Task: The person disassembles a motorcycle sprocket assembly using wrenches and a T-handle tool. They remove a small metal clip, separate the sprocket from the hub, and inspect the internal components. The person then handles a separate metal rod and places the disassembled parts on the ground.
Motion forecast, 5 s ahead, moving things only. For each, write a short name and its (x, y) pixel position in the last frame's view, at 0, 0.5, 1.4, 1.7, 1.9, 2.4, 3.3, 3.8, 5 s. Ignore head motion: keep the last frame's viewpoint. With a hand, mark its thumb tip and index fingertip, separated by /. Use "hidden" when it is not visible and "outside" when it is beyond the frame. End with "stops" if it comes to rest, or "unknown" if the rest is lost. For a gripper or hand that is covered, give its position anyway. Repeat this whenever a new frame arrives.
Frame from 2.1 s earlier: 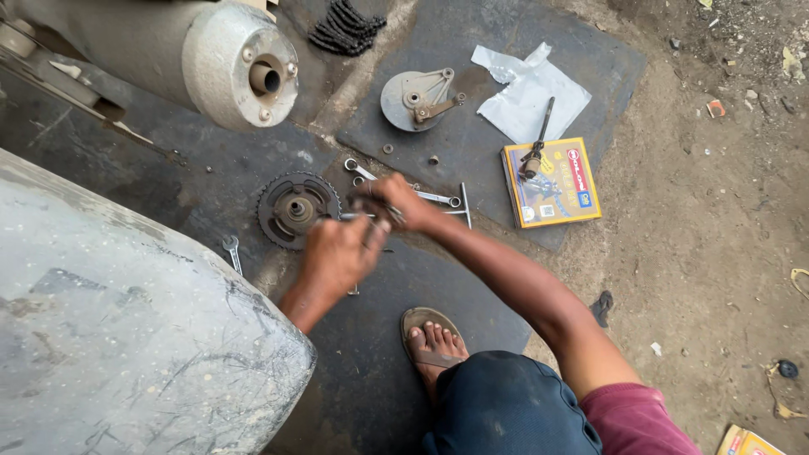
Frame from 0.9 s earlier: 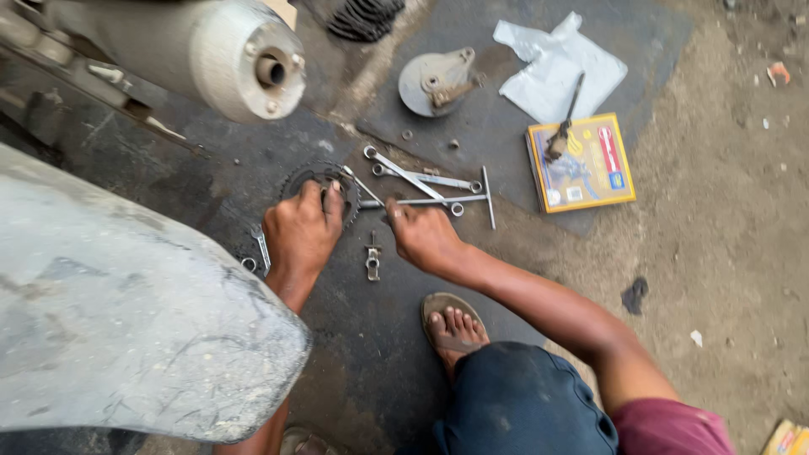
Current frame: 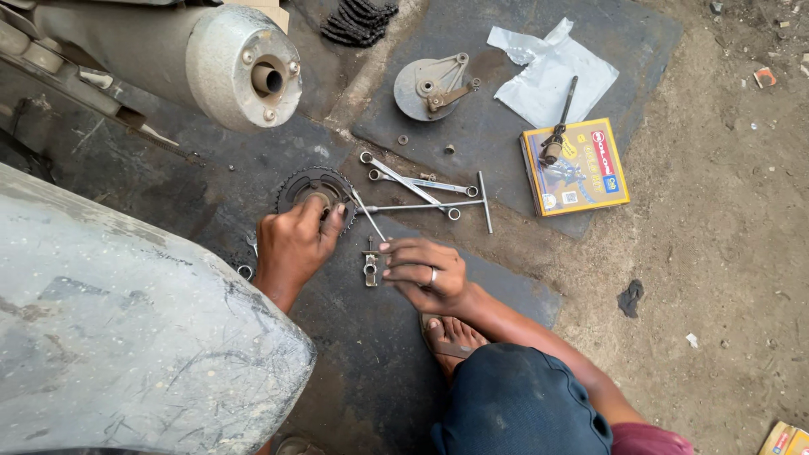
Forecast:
small open-end wrench: (369, 216) (387, 215) (377, 424) (377, 424) (377, 424) (378, 389) (384, 370) stops
rusty chain adjuster: (338, 206) (342, 220) (382, 230) (352, 184) (350, 191) (367, 220) (415, 257) (418, 248) hidden
silver chain adjuster: (370, 268) (370, 268) (370, 268) (370, 268) (370, 268) (370, 268) (401, 262) (414, 254) hidden
left hand: (339, 205)/(324, 210) (336, 210)/(346, 225) (380, 236)/(382, 230) (358, 191)/(357, 197) (354, 188)/(349, 192) (379, 204)/(360, 204) (395, 272)/(396, 260) (398, 262)/(402, 253) (214, 430)/(226, 416)
right hand: (387, 275)/(388, 275) (413, 220)/(421, 223) (407, 218)/(401, 214) (402, 370)/(370, 371) (400, 397)/(389, 399) (396, 378)/(391, 372) (408, 272)/(419, 240) (425, 274)/(432, 233) (337, 185)/(327, 175)

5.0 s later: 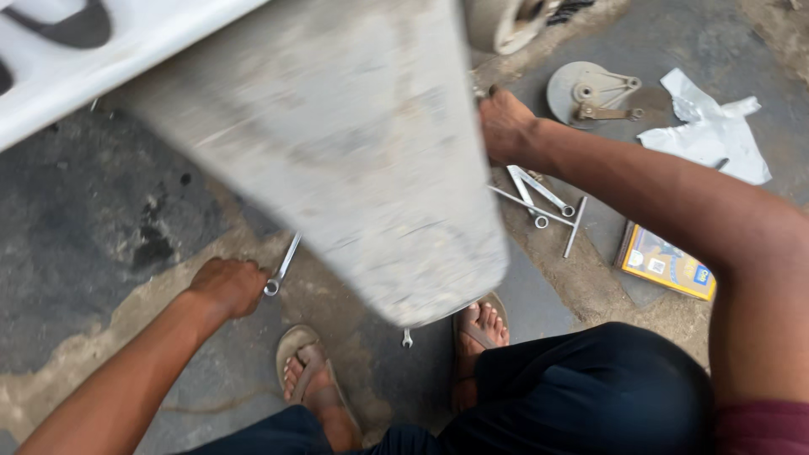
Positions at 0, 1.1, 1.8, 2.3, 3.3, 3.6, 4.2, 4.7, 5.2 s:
large hex nut: hidden hidden hidden hidden (511, 268) (553, 249) (576, 255) (552, 256) (553, 267)
left hand: (250, 288)/(261, 282) (225, 296)/(236, 295) (237, 269)/(249, 265) (328, 243)/(335, 226) (334, 263)/(334, 250) (333, 265)/(335, 253) (336, 261)/(337, 253) stops
right hand: (468, 138)/(462, 124) (277, 197)/(251, 170) (325, 252)/(328, 250) (497, 277)/(499, 270) (522, 267)/(522, 260) (562, 248)/(568, 234) (620, 273)/(611, 241) (578, 266)/(580, 238) (574, 257)/(568, 249)

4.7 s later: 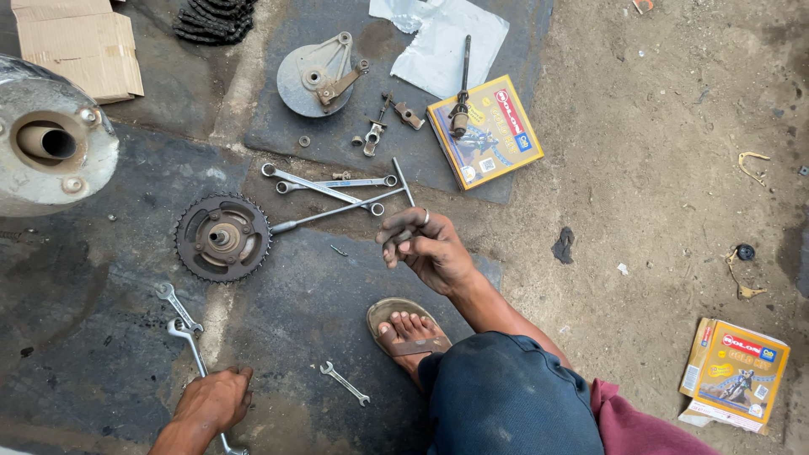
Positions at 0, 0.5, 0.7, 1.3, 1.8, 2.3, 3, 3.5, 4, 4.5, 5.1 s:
large hex nut: (402, 236) (428, 226) (419, 239) (389, 225) (391, 241) (398, 245) hidden hidden (140, 87) stops
long ring spanner: (322, 190) (322, 190) (322, 190) (322, 190) (322, 190) (322, 190) (322, 190) (322, 190) (320, 194) (337, 211) (337, 211)
shorter ring spanner: (339, 183) (339, 183) (339, 183) (339, 183) (339, 183) (339, 183) (339, 183) (339, 183) (334, 191) (350, 211) (350, 211)
left hand: (246, 395)/(245, 380) (243, 390)/(244, 383) (242, 389)/(245, 381) (245, 388)/(248, 377) (243, 390)/(243, 385) (245, 390)/(246, 381) (244, 389)/(245, 379) (243, 388)/(247, 376) (244, 357)/(245, 339) (243, 367)/(243, 353) (245, 373)/(243, 358)
right hand: (408, 247)/(389, 223) (429, 211)/(422, 207) (416, 236)/(406, 225) (393, 232)/(381, 214) (396, 238)/(393, 239) (407, 232)/(398, 242) (354, 174)/(347, 159) (373, 219)/(375, 192) (366, 218)/(358, 184) (356, 180)/(350, 179) (365, 204)/(363, 181)

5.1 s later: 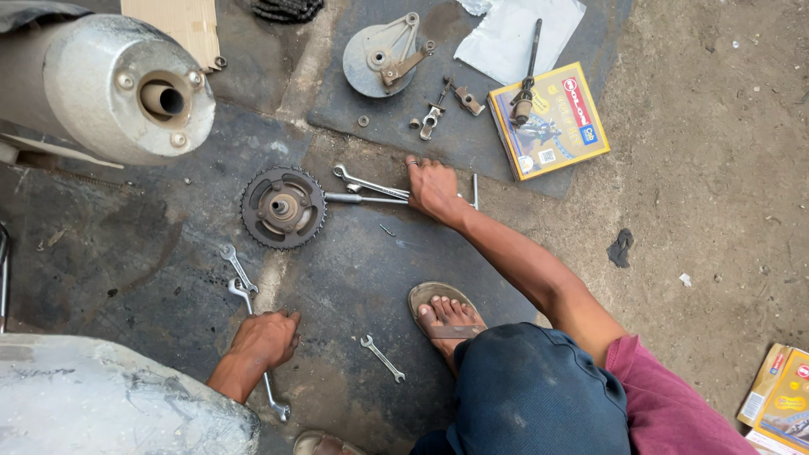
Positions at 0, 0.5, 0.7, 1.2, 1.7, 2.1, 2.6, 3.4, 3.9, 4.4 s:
toothed sprocket with hub: (283, 207) (283, 207) (283, 207) (283, 207) (283, 207) (283, 207) (283, 207) (283, 200) (280, 232) (276, 279)
rusty chain adjuster: (466, 100) (466, 100) (466, 100) (452, 109) (444, 113) stops
silver chain adjuster: (431, 121) (429, 123) (443, 121) (449, 130) (456, 139) (456, 139) (456, 139) (456, 139) hidden hidden
small metal washer: (363, 121) (363, 121) (363, 121) (363, 121) (361, 125) (382, 131) (410, 138) stops
left hand: (292, 336)/(291, 322) (290, 337)/(290, 326) (290, 336)/(289, 326) (290, 341)/(288, 330) (276, 368)/(274, 356) (281, 353)/(282, 342) (291, 355)/(287, 343) (267, 370)/(272, 349) (245, 416)/(255, 404) (229, 418)/(242, 420)
right hand: (416, 188)/(416, 165) (428, 141)/(423, 105) (438, 149)/(429, 111) (432, 141)/(427, 104) (358, 140)/(359, 137) (398, 139)/(403, 141) (408, 245)/(401, 226) (282, 211)/(290, 210) (320, 215)/(318, 221) (312, 186)/(310, 185)

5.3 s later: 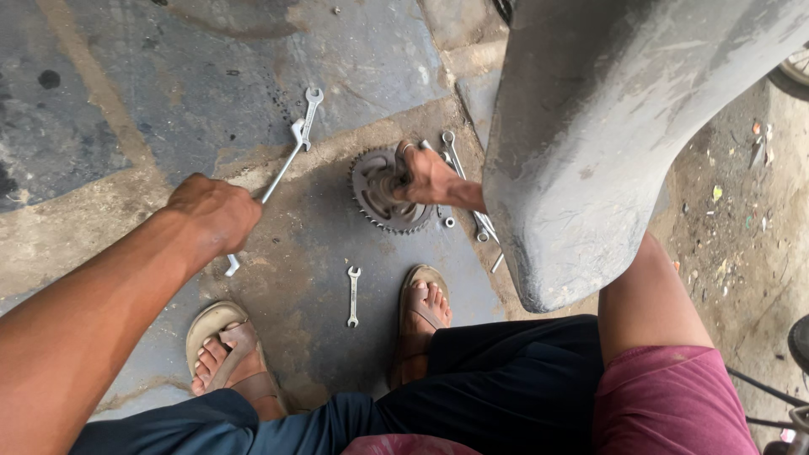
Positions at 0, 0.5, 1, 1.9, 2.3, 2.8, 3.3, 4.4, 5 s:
toothed sprocket with hub: (393, 190) (342, 207) (335, 209) (336, 209) (336, 210) (334, 210) (335, 208) (369, 197) (393, 176)
left hand: (224, 220)/(235, 225) (296, 226)/(300, 189) (279, 231)/(280, 218) (289, 232)/(288, 225) (286, 229)/(288, 223) (286, 230)/(286, 222) (276, 160)/(266, 151) (350, 179)/(338, 192) (348, 189)/(350, 181)
right hand: (544, 128)/(539, 116) (358, 205)/(369, 182) (356, 211)/(354, 218) (359, 211)/(362, 209) (362, 206)/(351, 202) (354, 212)/(341, 205) (373, 211)/(342, 200) (380, 190)/(404, 203) (413, 171)/(422, 176)

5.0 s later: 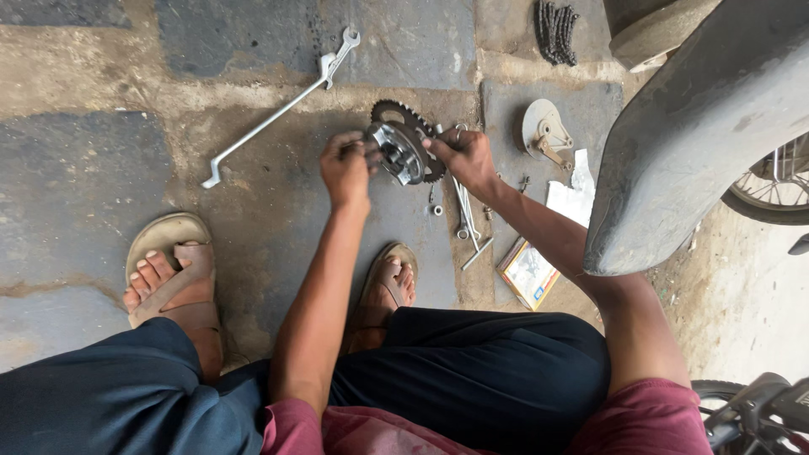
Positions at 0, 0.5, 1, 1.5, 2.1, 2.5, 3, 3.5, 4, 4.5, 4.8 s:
toothed sprocket with hub: (406, 144) (403, 141) (401, 139) (401, 139) (387, 159) (387, 159) (381, 172) (381, 177) (378, 170) (375, 176) (371, 173)
left hand: (359, 142)/(364, 134) (393, 151)/(387, 141) (391, 156)/(381, 142) (392, 153)/(384, 142) (387, 171)/(370, 158) (395, 172)/(380, 159) (392, 182)/(373, 168) (384, 175)/(367, 173) (385, 172)/(370, 165) (355, 164)/(350, 158) (348, 160)/(342, 151)
right hand: (428, 146)/(433, 155) (422, 140)/(438, 157) (420, 137)/(435, 154) (423, 133)/(435, 150) (420, 145)/(441, 164) (418, 145)/(439, 165) (413, 156)/(421, 167) (409, 155)/(423, 164) (410, 151)/(422, 163) (414, 165)/(422, 172) (431, 142)/(416, 125)

